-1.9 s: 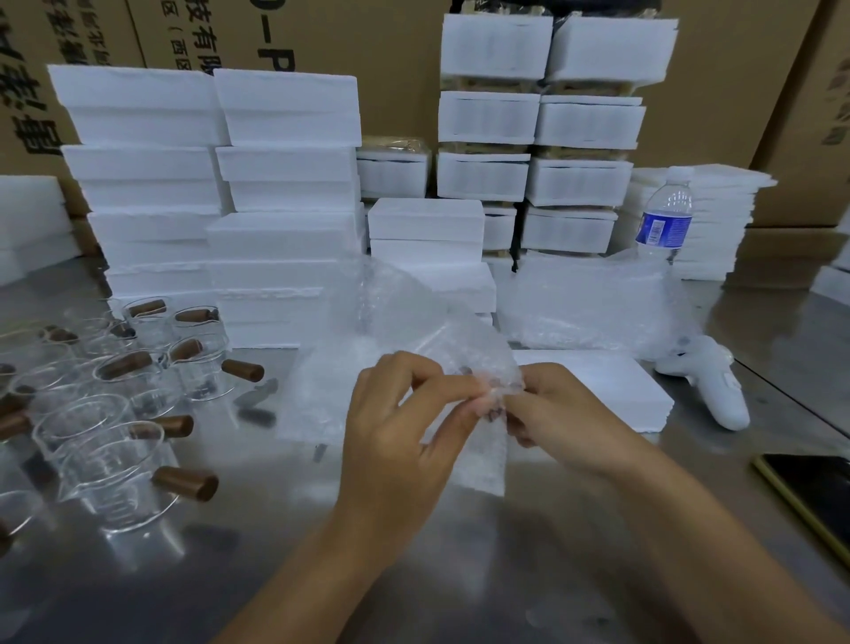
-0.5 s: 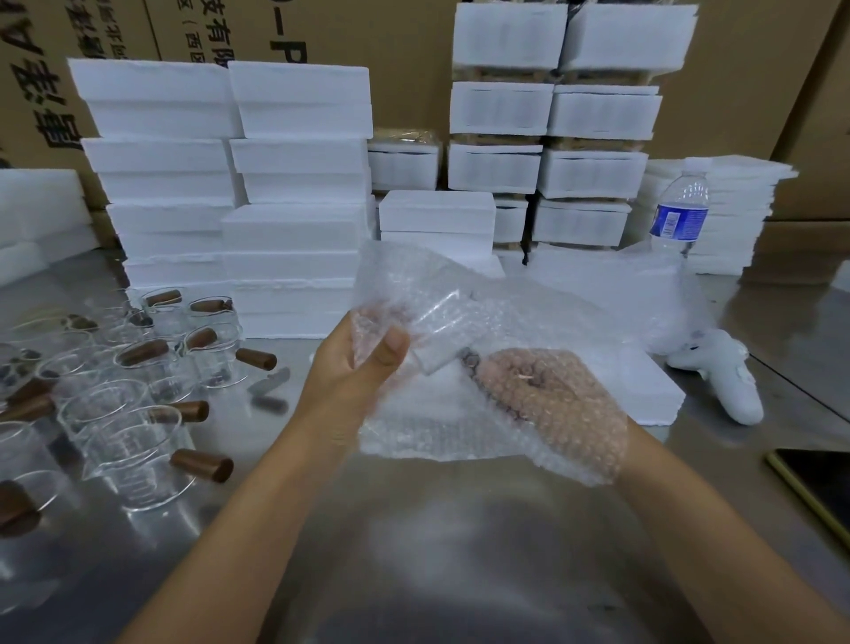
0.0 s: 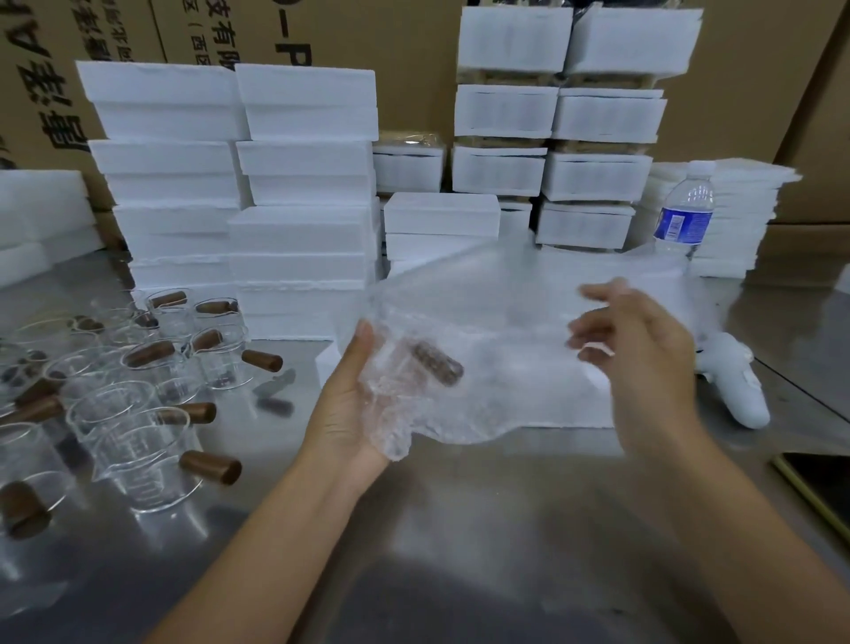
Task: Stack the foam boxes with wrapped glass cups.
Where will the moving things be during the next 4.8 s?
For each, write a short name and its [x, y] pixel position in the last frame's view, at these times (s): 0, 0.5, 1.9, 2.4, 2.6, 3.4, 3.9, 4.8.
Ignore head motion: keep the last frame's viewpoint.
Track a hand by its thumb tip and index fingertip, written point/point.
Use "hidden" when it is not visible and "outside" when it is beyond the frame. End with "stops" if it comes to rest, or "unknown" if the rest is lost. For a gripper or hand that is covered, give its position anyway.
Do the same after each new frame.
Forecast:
glass cup with wooden handle: [405, 361] [378, 355] [432, 365] [439, 370] [446, 383] [457, 392] [455, 397] [463, 392]
bubble wrap bag: [485, 348] [411, 314] [455, 311] [465, 310] [475, 323] [466, 349] [462, 377] [463, 389]
left hand: [392, 320]/[424, 322] [335, 312]/[384, 302] [436, 356]/[419, 317] [453, 374]/[431, 320] [464, 380]/[449, 327] [495, 417]/[474, 329] [482, 421]/[461, 372] [487, 436]/[469, 331]
right hand: [605, 281]/[575, 289] [458, 339]/[451, 362] [507, 334]/[499, 350] [508, 338]/[507, 358] [511, 328]/[503, 350] [486, 372]/[482, 396] [478, 368]/[469, 373] [474, 379]/[469, 389]

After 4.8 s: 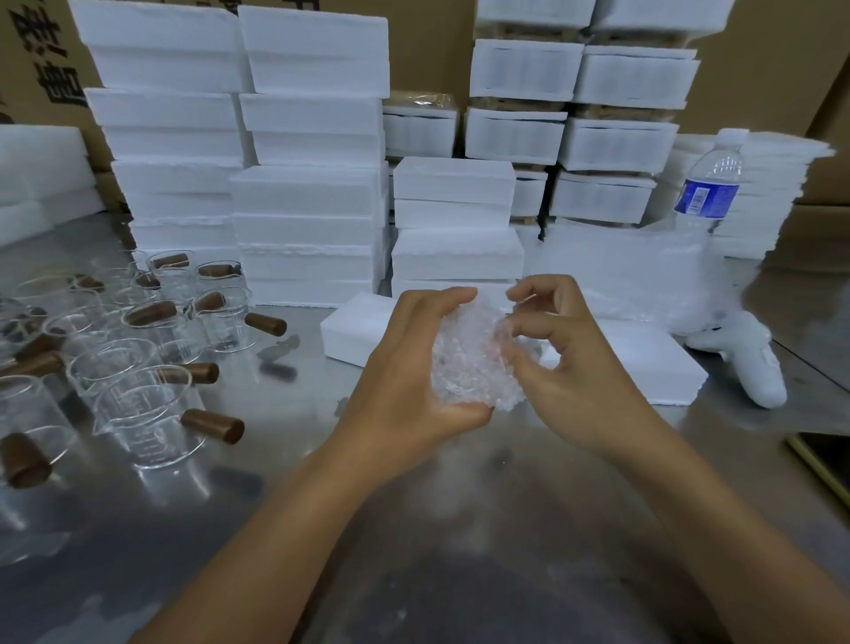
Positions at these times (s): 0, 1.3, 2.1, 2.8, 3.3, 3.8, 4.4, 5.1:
glass cup with wooden handle: [474, 359] [499, 374] [504, 331] [580, 312] [535, 349] stops
bubble wrap bag: [474, 356] [502, 370] [504, 331] [578, 308] [532, 347] stops
white foam box lid: [375, 335] [375, 335] [375, 335] [375, 335] [375, 335] [386, 343] [381, 314] [446, 264]
left hand: [497, 404]/[483, 293] [508, 409]/[515, 307] [513, 369]/[453, 264] [547, 405]/[544, 341] [508, 395]/[512, 385] [433, 315]/[416, 294] [428, 316]/[409, 305] [354, 284]/[382, 265]
right hand: [486, 345]/[481, 354] [485, 378]/[485, 334] [560, 288]/[555, 321] [640, 280]/[625, 305] [579, 321]/[592, 354] [620, 310]/[623, 303] [640, 354]/[635, 355] [633, 266]/[604, 254]

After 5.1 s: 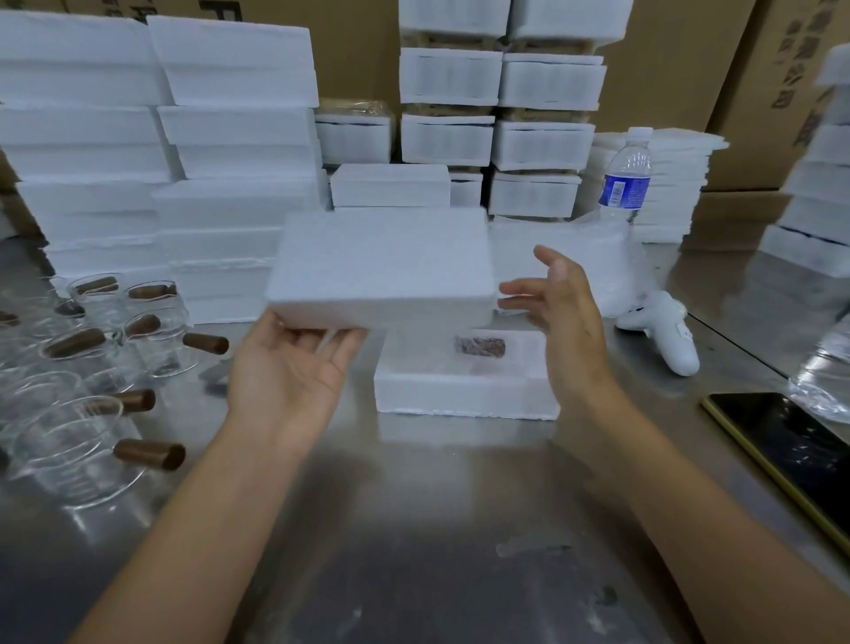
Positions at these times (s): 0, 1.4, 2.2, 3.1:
white foam box base: [467, 377] [471, 395] [449, 372] [397, 230]
white foam box lid: [382, 268] [472, 337] [446, 311] [395, 184]
left hand: [290, 295]/[317, 274] [383, 328]/[391, 305] [351, 321]/[370, 320] [347, 320]/[364, 317]
right hand: [550, 258]/[527, 248] [539, 311]/[540, 324] [503, 305]/[490, 314] [431, 163]/[447, 186]

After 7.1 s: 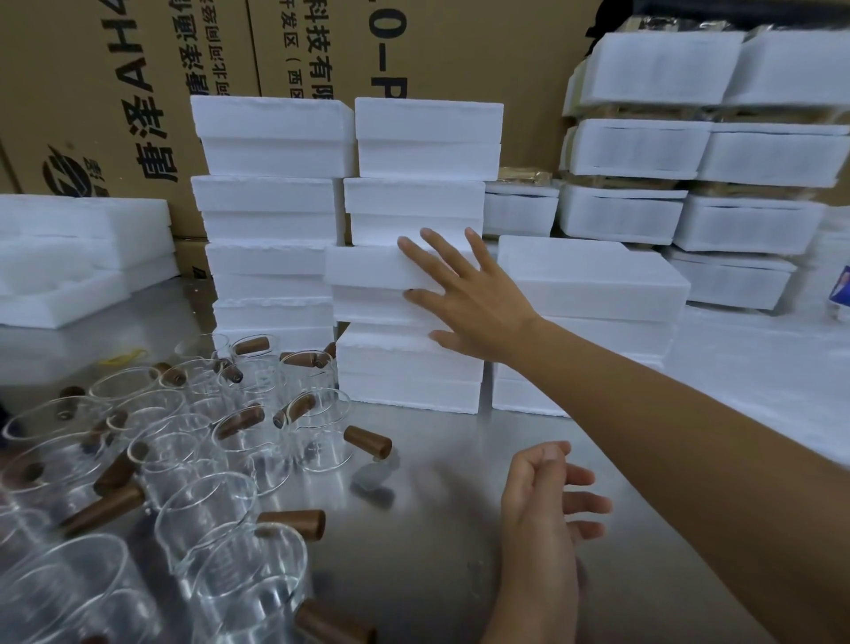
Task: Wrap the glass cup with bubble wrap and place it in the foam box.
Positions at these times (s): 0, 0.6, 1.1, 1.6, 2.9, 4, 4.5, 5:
white foam box base: hidden hidden hidden [630, 479] [830, 537] stops
white foam box lid: hidden hidden hidden [466, 427] [481, 457] hidden hidden [483, 508]
glass cup with wooden handle: [321, 430] [321, 430] [321, 430] [321, 430] [321, 430] hidden hidden [587, 440]

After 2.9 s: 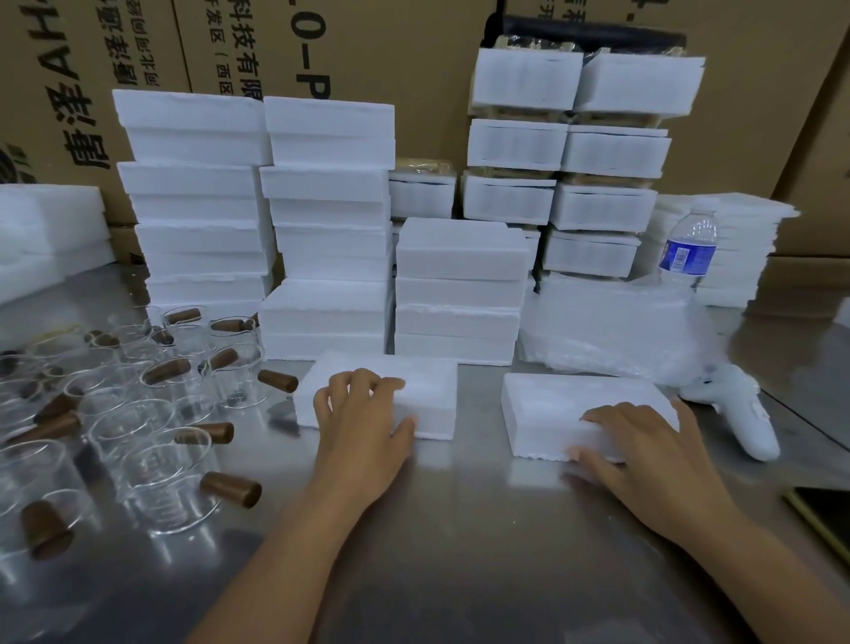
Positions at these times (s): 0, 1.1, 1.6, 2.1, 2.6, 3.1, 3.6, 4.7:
white foam box lid: [379, 394] hidden hidden [365, 422] stops
glass cup with wooden handle: [240, 377] hidden hidden [457, 374] [402, 365] [392, 371] [382, 351] [443, 371]
bubble wrap bag: hidden hidden hidden hidden hidden [613, 325] [579, 273] [446, 467]

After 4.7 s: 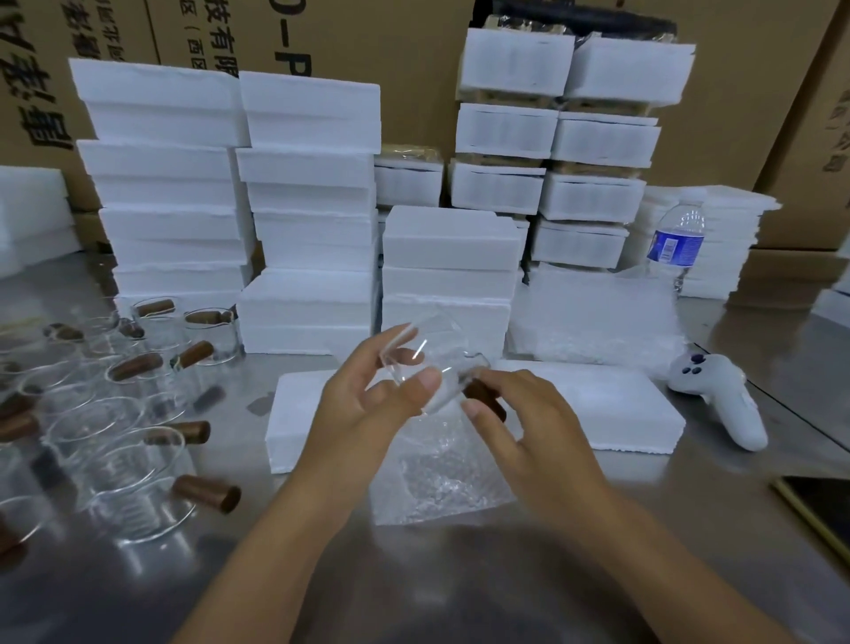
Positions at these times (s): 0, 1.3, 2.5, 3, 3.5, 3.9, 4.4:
glass cup with wooden handle: [432, 364] [468, 341] hidden hidden [440, 404] [363, 363] [385, 383]
bubble wrap bag: [438, 465] [378, 418] hidden [472, 404] [479, 415] [403, 326] [443, 322]
left hand: [436, 367]/[418, 316] [383, 372]/[397, 376] unknown
right hand: [460, 398]/[452, 372] [501, 375]/[487, 360] unknown

